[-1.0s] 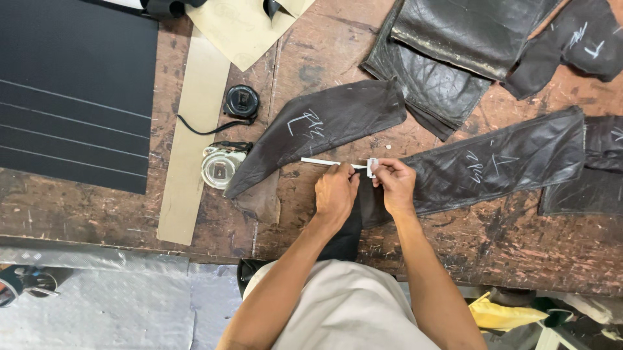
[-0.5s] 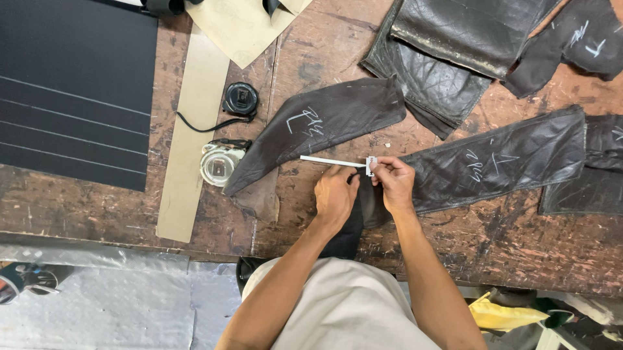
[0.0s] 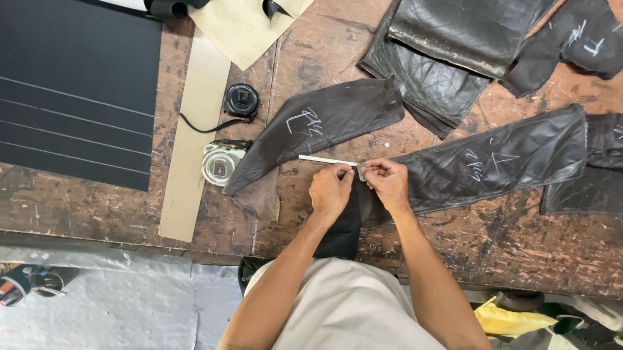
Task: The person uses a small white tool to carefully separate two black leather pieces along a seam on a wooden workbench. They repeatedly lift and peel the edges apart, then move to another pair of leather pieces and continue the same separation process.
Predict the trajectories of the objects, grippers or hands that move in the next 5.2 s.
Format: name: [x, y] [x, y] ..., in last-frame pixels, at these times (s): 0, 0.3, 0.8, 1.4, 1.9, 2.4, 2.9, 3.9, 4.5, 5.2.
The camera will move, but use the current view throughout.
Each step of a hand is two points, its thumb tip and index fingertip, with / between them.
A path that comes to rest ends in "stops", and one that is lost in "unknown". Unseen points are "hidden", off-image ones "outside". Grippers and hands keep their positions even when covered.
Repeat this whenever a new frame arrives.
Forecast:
white marking pencil: [330, 160] [330, 161] [333, 152] [332, 153] [335, 148] [337, 145] [337, 145] [342, 141] stops
left hand: [353, 170]/[350, 169] [353, 168]/[350, 167] [352, 173]/[351, 171] [352, 177]/[350, 174] [351, 178]/[350, 174] [351, 179]/[350, 175] [352, 181]/[350, 176] [351, 182]/[350, 178] stops
right hand: [354, 160]/[356, 156] [356, 157]/[357, 152] [351, 160]/[353, 155] [350, 163]/[352, 157] [352, 164]/[353, 158] [350, 164]/[352, 157] [354, 167]/[355, 160] [353, 170]/[355, 163] [354, 173]/[355, 166] [355, 175]/[356, 168]

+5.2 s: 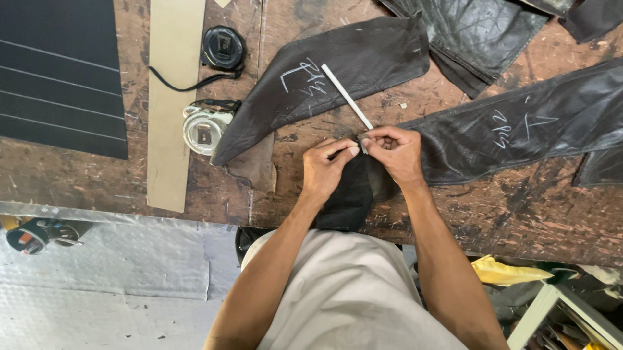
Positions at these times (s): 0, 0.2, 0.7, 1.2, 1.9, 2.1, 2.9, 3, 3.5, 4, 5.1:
small razor blade: [364, 145] [365, 147] [365, 148] [366, 149] [365, 149] [365, 151] [371, 139] [376, 136] [364, 157] [360, 156] [357, 164]
black leather piece: [350, 196] [351, 196] [351, 196] [351, 197] [350, 196] [350, 197] [345, 197] [345, 200] [350, 213] [351, 212] [345, 218]
left hand: [354, 151]/[354, 144] [354, 151]/[354, 144] [354, 152]/[354, 146] [355, 152]/[355, 146] [354, 153]/[355, 147] [355, 155]/[354, 147] [351, 151]/[347, 136] [357, 155]/[352, 132] [349, 152]/[349, 146] [347, 158]/[348, 153] [344, 176]/[340, 168]
right hand: [360, 139]/[362, 130] [360, 141]/[361, 133] [360, 142]/[361, 135] [361, 143]/[363, 136] [363, 143]/[364, 136] [361, 145]/[363, 137] [368, 130]/[368, 123] [371, 126]/[372, 119] [350, 146]/[351, 141] [350, 148]/[349, 143] [348, 157]/[345, 151]

